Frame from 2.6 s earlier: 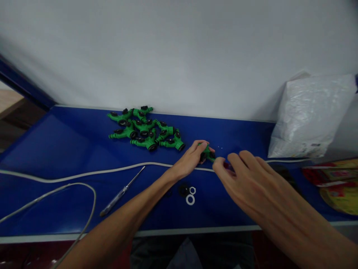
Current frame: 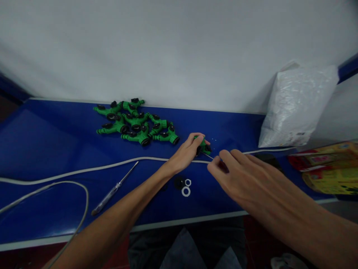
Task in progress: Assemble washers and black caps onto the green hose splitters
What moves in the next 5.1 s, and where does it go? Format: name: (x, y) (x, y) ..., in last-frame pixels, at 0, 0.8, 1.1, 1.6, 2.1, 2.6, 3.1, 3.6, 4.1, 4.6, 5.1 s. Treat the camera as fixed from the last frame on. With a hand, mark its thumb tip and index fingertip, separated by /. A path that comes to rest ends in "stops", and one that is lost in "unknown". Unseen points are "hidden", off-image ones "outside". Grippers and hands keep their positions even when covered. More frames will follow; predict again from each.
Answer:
green hose splitter: (202, 147) (202, 146) (203, 147) (203, 145) (202, 145) (205, 145) (217, 150) (221, 147) (206, 149) (198, 149) (198, 155)
red-handled screwdriver: (220, 163) (221, 159) (222, 162) (220, 160) (225, 168) (221, 175) (218, 171) stops
left hand: (202, 135)/(205, 137) (201, 134)/(204, 136) (202, 135)/(205, 137) (201, 134)/(204, 136) (200, 133)/(204, 135) (206, 133)/(209, 136) (224, 141)/(212, 140) (159, 191)/(165, 181) (174, 161)/(167, 162) (209, 132)/(201, 135) (208, 137)/(203, 141)
right hand: (233, 173)/(214, 168) (220, 156)/(214, 159) (229, 169)/(212, 163) (232, 168)/(210, 161) (223, 171)/(218, 174) (223, 176)/(218, 167) (206, 157)/(207, 143) (212, 144)/(213, 146) (208, 143)/(198, 141) (200, 147)/(191, 144) (204, 140)/(190, 144)

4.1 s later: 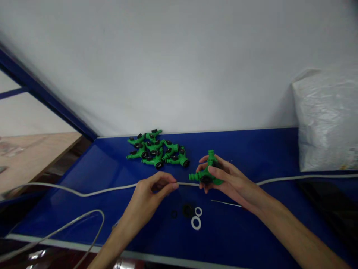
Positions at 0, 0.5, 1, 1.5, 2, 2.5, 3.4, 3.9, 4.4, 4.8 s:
green hose splitter: (208, 172) (204, 172) (203, 178) (204, 177) (206, 178) (207, 176) stops
left hand: (179, 183)/(175, 184) (211, 154)/(207, 157) (212, 159)/(210, 163) (211, 156)/(209, 161) (212, 157)/(210, 161) (213, 156)/(214, 162) (211, 157)/(214, 163) (210, 157)/(212, 165) (211, 157)/(209, 166) (212, 157)/(216, 163)
right hand: (206, 165)/(202, 163) (203, 169)/(198, 167) (207, 163)/(197, 166) (207, 161)/(200, 170) (207, 161)/(195, 161) (210, 158)/(197, 162) (212, 157)/(202, 169) (213, 162)/(201, 161) unknown

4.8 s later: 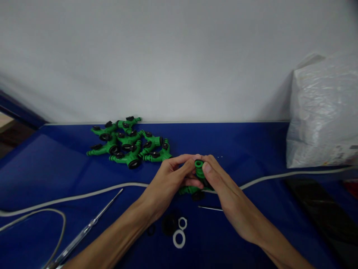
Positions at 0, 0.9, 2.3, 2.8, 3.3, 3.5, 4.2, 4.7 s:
green hose splitter: (197, 182) (196, 183) (202, 189) (206, 178) (203, 180) (201, 178) (206, 185) (204, 186)
small black O-ring: (151, 230) (151, 230) (151, 230) (148, 232) (166, 208) (174, 197) (201, 161) (199, 160)
left hand: (205, 157)/(208, 164) (194, 164)/(192, 163) (205, 166)/(208, 158) (143, 237)/(148, 232) (185, 155)/(177, 156) (203, 154)/(194, 158) (202, 160)/(194, 166) (206, 162)/(201, 162)
right hand: (203, 162)/(186, 158) (200, 162)/(183, 172) (191, 186)/(186, 176) (200, 157)/(193, 164) (202, 159)/(192, 165) (198, 164)/(191, 167) (199, 164)/(187, 174) (196, 163)/(185, 165)

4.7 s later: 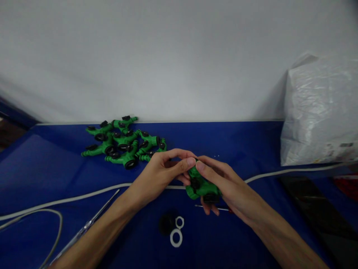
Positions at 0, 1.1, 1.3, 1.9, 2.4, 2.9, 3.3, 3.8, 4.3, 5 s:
green hose splitter: (200, 185) (205, 188) (206, 188) (205, 183) (204, 161) (199, 164) (212, 156) (207, 166) (206, 165) (206, 171)
small black O-ring: (196, 160) (196, 163) (197, 163) (196, 169) hidden hidden hidden hidden hidden hidden
round white washer: (176, 238) (176, 238) (176, 238) (176, 238) (176, 238) (176, 238) (176, 238) (177, 238) (188, 151) (196, 163)
left hand: (202, 162)/(198, 162) (198, 158)/(210, 161) (198, 157)/(210, 162) (202, 158)/(204, 177) (204, 169)/(201, 154) (195, 163)/(198, 147) (198, 225)/(195, 210) (179, 245)/(179, 229) (187, 160)/(190, 156) (193, 170)/(196, 157)
right hand: (193, 163)/(182, 164) (199, 164)/(183, 170) (200, 164)/(184, 166) (197, 162)/(188, 172) (205, 151)/(202, 150) (189, 171)/(191, 160) (213, 148)/(207, 149) (206, 161)/(197, 162) (206, 167)/(197, 165) (207, 166)/(195, 160)

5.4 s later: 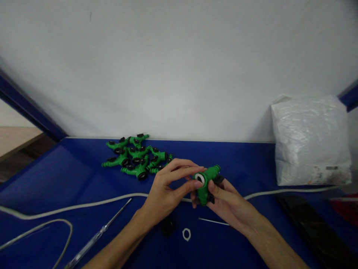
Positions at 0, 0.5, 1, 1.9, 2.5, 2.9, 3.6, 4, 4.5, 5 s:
green hose splitter: (207, 183) (204, 180) (204, 176) (195, 171) (195, 172) (196, 172) (198, 171) (199, 173) (200, 173) (200, 168)
left hand: (200, 183)/(204, 171) (199, 174)/(203, 172) (199, 173)/(206, 171) (194, 177)/(199, 159) (193, 178)/(199, 158) (200, 179)/(198, 158) (200, 178)/(196, 156) (200, 177)/(201, 158) (195, 175)/(199, 158) (197, 175)/(197, 156)
right hand: (209, 182)/(200, 175) (204, 175)/(197, 177) (203, 171)/(198, 163) (196, 177)/(197, 158) (194, 184)/(197, 159) (194, 185)/(197, 157) (192, 187)/(201, 163) (192, 187)/(203, 167) (193, 186)/(205, 167) (197, 181)/(204, 163)

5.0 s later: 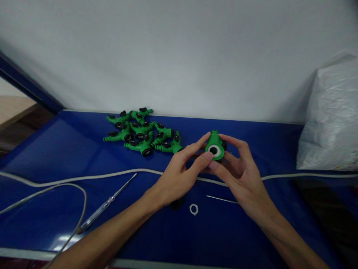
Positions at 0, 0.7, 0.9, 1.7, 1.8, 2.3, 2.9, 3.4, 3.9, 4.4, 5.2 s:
green hose splitter: (215, 146) (211, 150) (210, 151) (207, 151) (207, 150) (209, 147) (201, 158) (194, 145) (189, 143) (192, 149) (192, 152)
round white washer: (214, 151) hidden hidden hidden hidden hidden hidden (203, 147) hidden hidden hidden
black threaded cap: (176, 204) (176, 204) (176, 204) (176, 204) (176, 204) (176, 204) (176, 204) (176, 204) (173, 207) (209, 155) (208, 156)
left hand: (212, 153)/(210, 132) (213, 165)/(219, 138) (212, 166)/(213, 145) (209, 160)/(205, 138) (210, 159)/(201, 131) (211, 151)/(210, 148) (210, 148)/(208, 155) (202, 139)/(201, 142) (189, 128)/(197, 135) (196, 133)/(196, 146) (197, 138)/(197, 137)
right hand: (211, 160)/(219, 140) (220, 152)/(223, 152) (217, 153)/(221, 150) (216, 155)/(214, 152) (216, 155)/(216, 154) (213, 158)/(220, 161) (207, 165)/(214, 160) (207, 161)/(214, 164) (179, 212)/(168, 207) (211, 166)/(207, 151) (210, 164)/(206, 150)

